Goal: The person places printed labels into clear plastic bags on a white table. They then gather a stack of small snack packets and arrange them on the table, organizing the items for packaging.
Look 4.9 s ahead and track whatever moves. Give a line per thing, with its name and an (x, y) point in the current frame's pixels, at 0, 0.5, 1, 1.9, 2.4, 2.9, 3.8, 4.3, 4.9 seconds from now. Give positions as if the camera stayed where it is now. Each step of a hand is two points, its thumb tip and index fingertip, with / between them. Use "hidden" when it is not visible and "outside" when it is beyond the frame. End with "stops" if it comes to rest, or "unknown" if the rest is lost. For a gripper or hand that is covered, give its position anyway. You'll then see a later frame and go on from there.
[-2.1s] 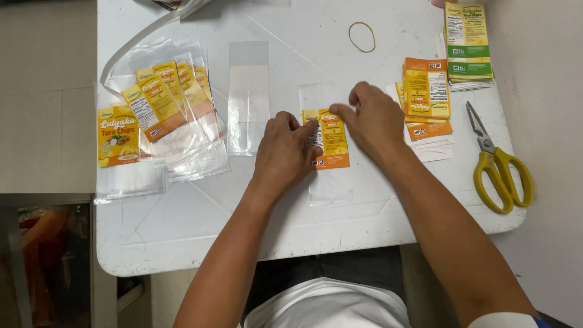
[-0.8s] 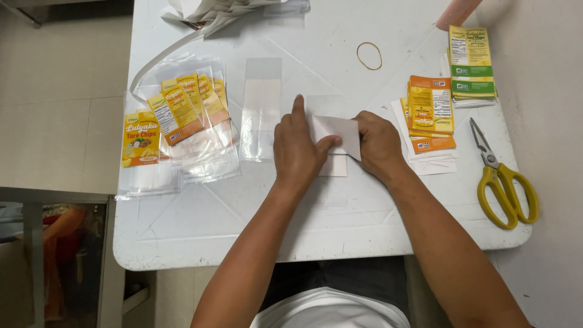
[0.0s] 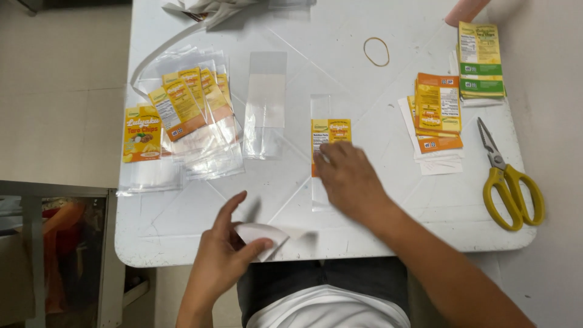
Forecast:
yellow-orange printed label: (331, 138) (347, 173) (346, 177) (345, 178) (345, 178) (346, 176) (317, 205) (185, 101) (190, 99)
clear plastic bag: (331, 153) (348, 180) (347, 181) (346, 180) (345, 182) (346, 180) (318, 212) (189, 111) (192, 108)
white backing paper: (262, 239) (252, 41) outside outside outside outside hidden hidden hidden
left hand: (270, 243)/(246, 193) (230, 55)/(224, 61) outside outside outside outside (304, 231)/(304, 218) (188, 124)/(154, 95) (292, 143)/(272, 114)
right hand: (322, 171)/(316, 154) (331, 228)/(334, 196) (327, 230)/(336, 199) (329, 227)/(336, 200) (328, 231)/(335, 201) (328, 225)/(336, 198) (328, 260)/(320, 240) (329, 239)/(329, 217) (328, 238)/(330, 217)

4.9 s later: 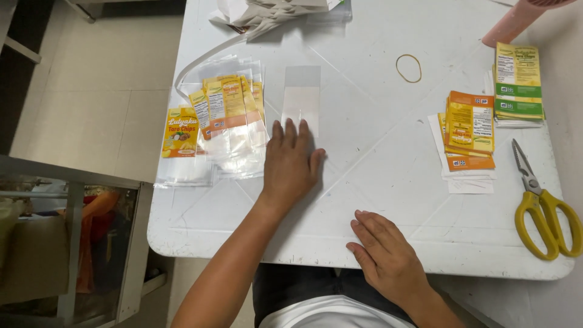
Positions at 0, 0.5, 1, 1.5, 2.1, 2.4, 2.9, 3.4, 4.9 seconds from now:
clear plastic bag: (301, 111) (339, 135) (362, 172) (369, 176) stops
yellow-orange printed label: (470, 122) (470, 122) (470, 122) (474, 119) (407, 226) (372, 213) (358, 219) (358, 220) (368, 215)
left hand: (319, 150)/(302, 122) (358, 186)/(346, 159) (368, 240)/(363, 209) (372, 245)/(366, 213) (374, 226)/(383, 222) (354, 215)/(362, 215) (378, 221)/(361, 220) (382, 222)/(363, 223) (382, 217)/(364, 222)
right hand: (349, 245)/(353, 224) (358, 243)/(363, 220) (459, 178)/(475, 159) (486, 140)/(502, 138) (419, 212)/(415, 204) (402, 215)/(400, 204) (387, 227)/(389, 213) (390, 228)/(399, 219) (394, 224)/(403, 217)

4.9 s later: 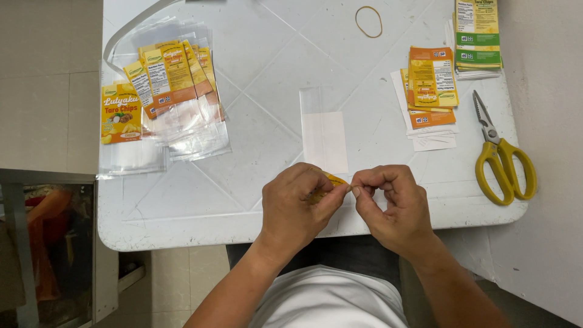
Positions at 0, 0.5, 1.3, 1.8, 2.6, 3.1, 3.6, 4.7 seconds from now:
yellow-orange printed label: (330, 185) (337, 173) (330, 179) (331, 183) (320, 180) (320, 180) (321, 180) (327, 165)
left hand: (344, 185)/(327, 193) (343, 182)/(340, 177) (343, 183)/(344, 178) (337, 189)/(341, 188) (337, 178)/(324, 185) (344, 186)/(328, 188) (346, 185)/(330, 187) (338, 173)/(329, 168)
right hand: (357, 191)/(365, 183) (368, 177)/(386, 169) (346, 183)/(349, 177) (359, 179)/(367, 169) (357, 187)/(368, 174) (354, 191)/(367, 178) (355, 191)/(368, 184) (367, 181)/(385, 178)

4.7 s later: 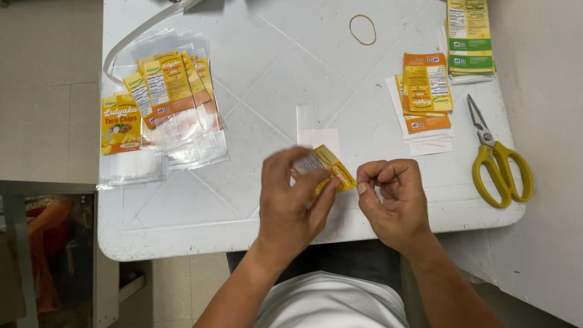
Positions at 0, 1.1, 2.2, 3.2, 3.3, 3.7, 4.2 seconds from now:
yellow-orange printed label: (323, 171) (322, 157) (321, 162) (324, 184) (323, 184) (330, 181) (317, 148)
left hand: (334, 178)/(326, 173) (341, 182)/(343, 188) (340, 188)/(340, 194) (316, 184)/(320, 188) (315, 178)/(320, 182) (335, 164)/(329, 161) (314, 149)/(292, 109)
right hand: (364, 185)/(382, 183) (356, 181)/(366, 186) (355, 188)/(368, 187) (343, 182)/(335, 175) (356, 203)/(321, 175) (335, 178)/(330, 173) (323, 162)/(346, 157)

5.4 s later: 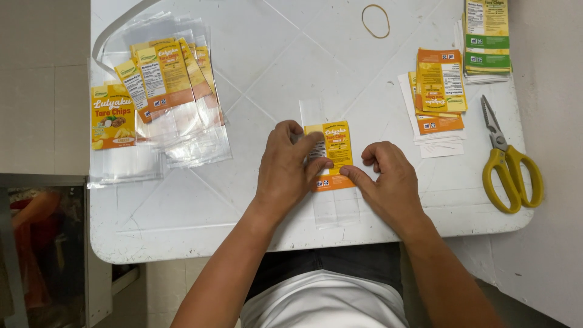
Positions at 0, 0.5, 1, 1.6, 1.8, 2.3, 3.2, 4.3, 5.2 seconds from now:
clear plastic bag: (331, 165) (330, 163) (331, 164) (330, 165) (330, 165) (330, 167) (331, 167) (326, 169) (368, 176)
yellow-orange printed label: (330, 157) (330, 157) (329, 156) (329, 157) (329, 156) (330, 157) (329, 157) (323, 158) (359, 167)
white backing paper: hidden hidden hidden hidden hidden hidden hidden (270, 235) (230, 199)
left hand: (329, 159)/(319, 138) (328, 158)/(320, 140) (327, 158)/(319, 139) (327, 159)/(319, 140) (327, 159)/(319, 140) (325, 159)/(319, 140) (324, 159)/(318, 140) (259, 247)/(225, 196) (219, 215)/(188, 205)
right hand: (347, 167)/(365, 161) (347, 167)/(366, 162) (347, 167)/(366, 162) (346, 168)/(367, 162) (347, 168)/(366, 162) (338, 149)/(357, 140) (346, 112)/(357, 117) (313, 181)/(335, 131) (413, 194)/(400, 180)

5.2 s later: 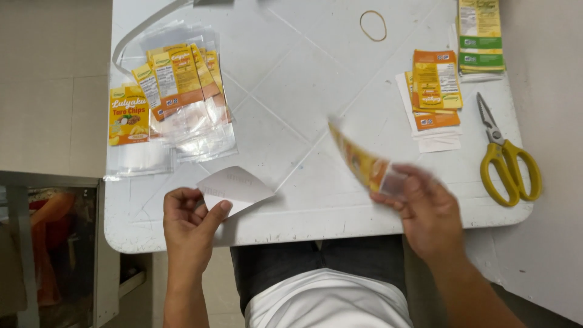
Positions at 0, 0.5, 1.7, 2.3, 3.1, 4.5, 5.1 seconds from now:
clear plastic bag: (366, 167) (328, 120) (194, 92) stops
yellow-orange printed label: (359, 161) (321, 117) (190, 82) stops
white backing paper: (235, 190) (243, 196) (232, 185) outside hidden hidden hidden
long white paper strip: (143, 27) (143, 27) (143, 27) (143, 27) (143, 27) outside hidden
left hand: (224, 204)/(196, 195) (226, 207)/(226, 202) (219, 204)/(214, 191) outside (134, 101)/(104, 87) outside outside
right hand: (410, 182)/(397, 170) (368, 138)/(357, 125) (254, 117)/(250, 105) (294, 111)/(288, 111) (293, 111)/(288, 107) stops

